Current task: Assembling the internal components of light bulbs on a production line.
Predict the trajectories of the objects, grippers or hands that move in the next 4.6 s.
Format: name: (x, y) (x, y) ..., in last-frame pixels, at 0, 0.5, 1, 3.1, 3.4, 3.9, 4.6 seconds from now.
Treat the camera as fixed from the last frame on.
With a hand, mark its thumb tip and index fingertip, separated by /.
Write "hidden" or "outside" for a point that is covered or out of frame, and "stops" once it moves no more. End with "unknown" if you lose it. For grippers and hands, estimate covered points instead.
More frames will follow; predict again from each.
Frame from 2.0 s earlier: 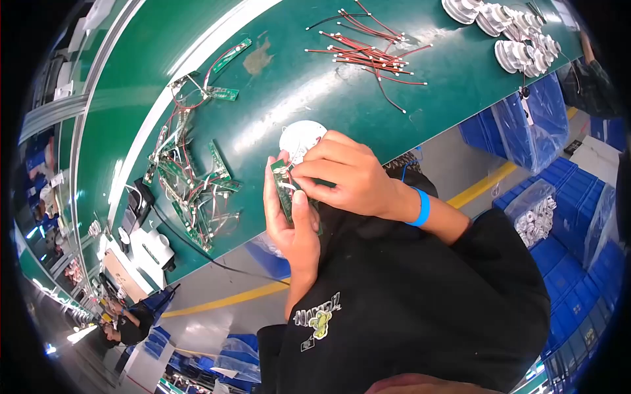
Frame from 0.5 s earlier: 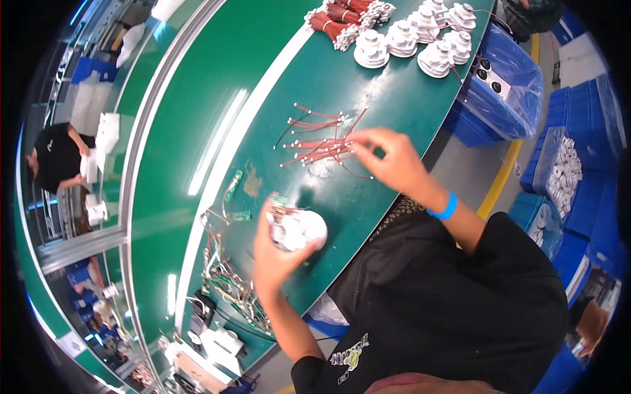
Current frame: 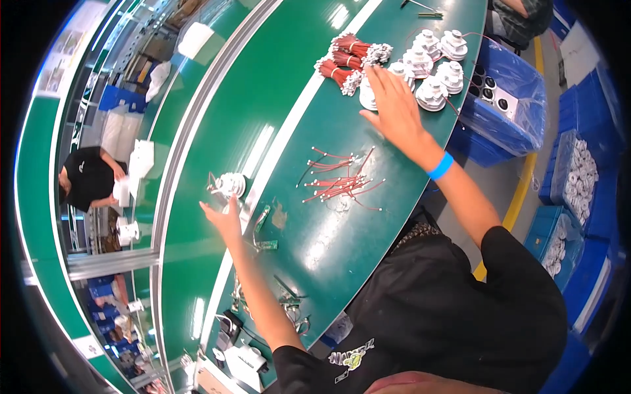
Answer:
white round bulb housing: (373, 94) (316, 220) (312, 270) stops
wired green circuit board pair: (263, 230) (263, 230) (267, 225) (334, 319) (328, 306) (321, 291) (323, 288)
left hand: (232, 195)/(199, 202) (271, 270)/(254, 263) (250, 216)/(251, 207) (320, 342)/(314, 324) (309, 316)/(303, 300) (314, 298)/(308, 281) (313, 296)/(310, 278)
right hand: (367, 104)/(369, 66) (337, 233)/(306, 190) (347, 278)/(320, 240) (318, 272)/(313, 263) (294, 286)/(290, 285) (319, 286)/(308, 287) (322, 281)/(310, 281)

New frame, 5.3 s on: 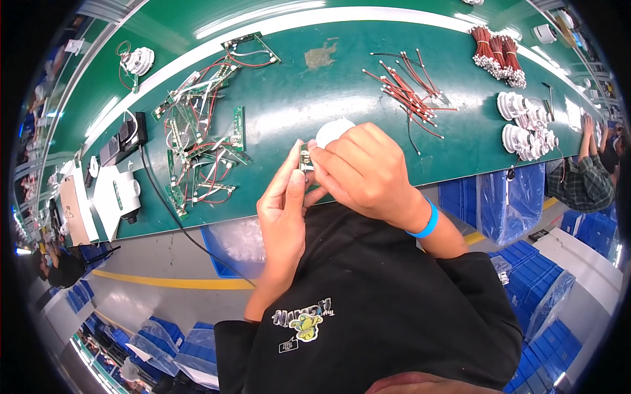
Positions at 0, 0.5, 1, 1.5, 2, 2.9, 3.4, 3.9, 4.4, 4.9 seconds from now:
white round bulb housing: (335, 134) (335, 134) (335, 134) (335, 134) (335, 134) (335, 134) (335, 134) (335, 153) outside (174, 22)
wired green circuit board pair: (307, 165) (311, 175) (300, 180) (307, 185) (320, 196) (329, 199) (332, 202) (323, 143) outside (227, 12)
left hand: (296, 172)/(297, 147) (300, 175)/(297, 148) (281, 166)/(274, 135) (283, 164)/(286, 136) (291, 169)/(304, 139) (316, 179)/(320, 150) (322, 185)/(322, 156) (355, 178)/(326, 110) outside outside
right hand: (322, 164)/(318, 151) (315, 170)/(315, 155) (375, 150)/(384, 111) (412, 161)/(408, 147) (365, 160)/(368, 151) (344, 176)/(349, 170) (338, 179)/(344, 173) (362, 145)/(352, 118) (360, 164)/(365, 152) (356, 167)/(362, 158)

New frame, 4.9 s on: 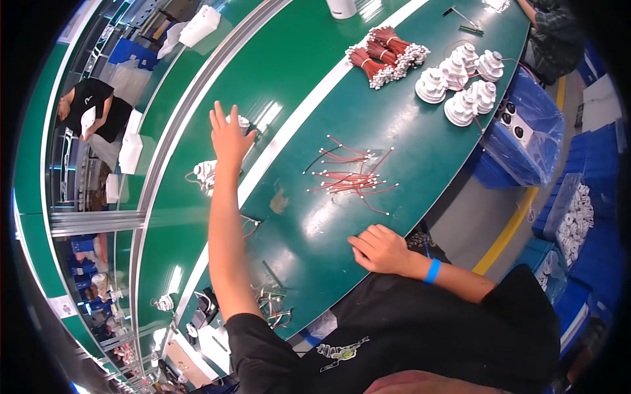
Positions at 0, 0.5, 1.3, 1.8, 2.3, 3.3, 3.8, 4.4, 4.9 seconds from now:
white round bulb housing: (240, 126) (216, 172) (312, 270) (322, 265) (317, 264) (325, 269) stops
wired green circuit board pair: (249, 227) (249, 227) (249, 227) (249, 227) (249, 227) (249, 227) (245, 214) (282, 221) (276, 224)
left hand: (253, 131)/(234, 106) (223, 174)/(204, 156) (345, 269)/(311, 250) (344, 277)/(313, 252) (344, 274)/(317, 252) (234, 217)/(233, 215) (219, 210)/(232, 205) (263, 236)/(261, 227) (259, 231)/(258, 223)
right hand: (358, 250)/(356, 242) (355, 249)/(352, 242) (323, 239)/(318, 235) (337, 267)/(334, 260) (336, 266)/(334, 258) (291, 259)/(289, 253) (290, 251)/(286, 245) (306, 257)/(302, 251) (312, 255)/(303, 252)

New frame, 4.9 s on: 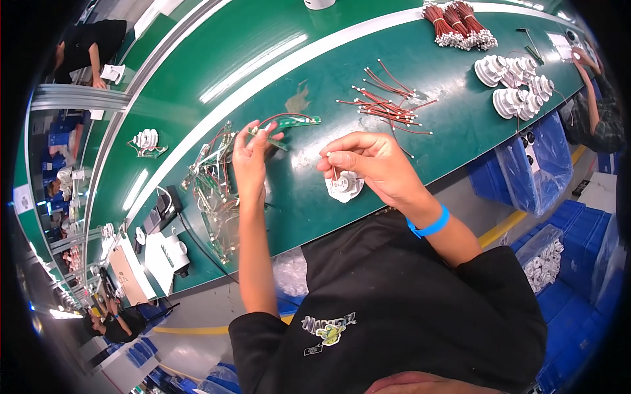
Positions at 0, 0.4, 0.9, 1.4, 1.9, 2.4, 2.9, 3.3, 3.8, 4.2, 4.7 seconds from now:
wired green circuit board pair: (282, 129) (263, 166) (277, 190) (283, 192) (291, 196) (285, 183) (289, 206) (300, 218) (316, 218) (327, 221) (328, 221)
left hand: (262, 128)/(261, 123) (242, 162)/(245, 144) (259, 178)/(270, 152) (263, 178)/(271, 154) (270, 181)/(280, 160) (274, 178)/(277, 159) (264, 189)/(264, 168) (271, 195)/(288, 175) (283, 194)/(303, 176) (302, 196)/(318, 176) (305, 199)/(321, 180)
right hand: (334, 159)/(322, 153) (309, 162)/(305, 156) (287, 182)/(285, 176) (297, 178)/(294, 175) (302, 191)/(298, 180) (300, 190)/(295, 180) (366, 195)/(365, 158) (409, 167)/(398, 151) (377, 178)/(377, 167) (340, 208)/(335, 201) (336, 205)/(335, 197)

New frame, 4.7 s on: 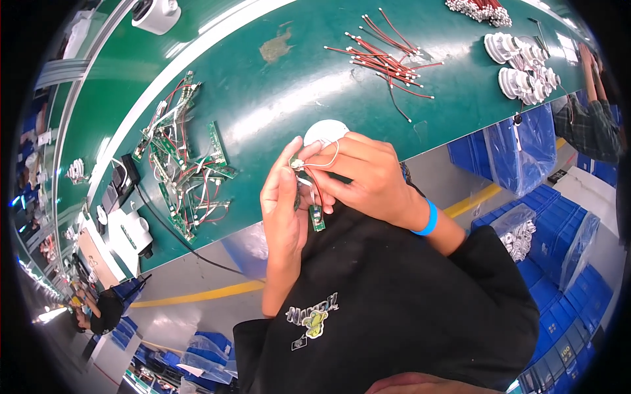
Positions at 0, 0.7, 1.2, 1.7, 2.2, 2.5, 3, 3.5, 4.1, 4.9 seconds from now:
white round bulb housing: (326, 137) (326, 137) (326, 144) outside (200, 2) stops
wired green circuit board pair: (307, 191) (315, 195) (310, 135) outside (198, 9) stops
white round bulb housing: (499, 48) (499, 48) (499, 48) (499, 48) (501, 49) (490, 34) (297, 144) (301, 138) (317, 129) (317, 129)
left hand: (280, 165)/(298, 140) (284, 169)/(291, 144) (344, 161)/(291, 99) outside (284, 80)/(263, 53) (293, 80)/(270, 55) (322, 155)/(281, 118) (330, 163)/(277, 110) (222, 156)/(205, 150) (195, 160)/(179, 155)
right hand: (318, 173)/(317, 164) (317, 174)/(319, 169) (361, 148)/(344, 111) (438, 104)/(446, 93) (496, 48)/(518, 33) (483, 37)/(500, 14) (316, 106)/(311, 76) (346, 87)/(348, 83) (414, 69)/(416, 58) (378, 103)/(375, 85)

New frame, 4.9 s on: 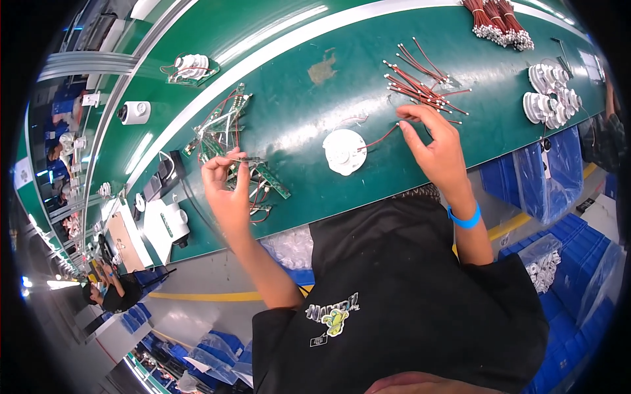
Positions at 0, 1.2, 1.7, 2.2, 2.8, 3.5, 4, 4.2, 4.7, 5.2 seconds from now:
wired green circuit board pair: (240, 165) (248, 168) (311, 202) (322, 207) (324, 235) (320, 167) (320, 164) (324, 162) (325, 162) (330, 170)
tangled green circuit boards with wires: (266, 182) (297, 157) (297, 146) stops
left hand: (243, 164)/(229, 158) (217, 192)/(218, 181) (304, 226)/(286, 221) (315, 246)/(305, 205) (297, 270)/(296, 228) (293, 178)/(296, 147) (308, 172)/(307, 145) (311, 170)/(310, 144) (324, 171)/(312, 147) (303, 183)/(287, 152)
right hand: (405, 125)/(403, 109) (320, 194)/(314, 159) (311, 214)/(292, 173) (370, 110)/(389, 114) (347, 74)/(353, 70) (346, 142)/(337, 131) (338, 160)/(333, 152) (342, 159)/(338, 151) (339, 162)/(335, 146) (398, 140)/(392, 106)

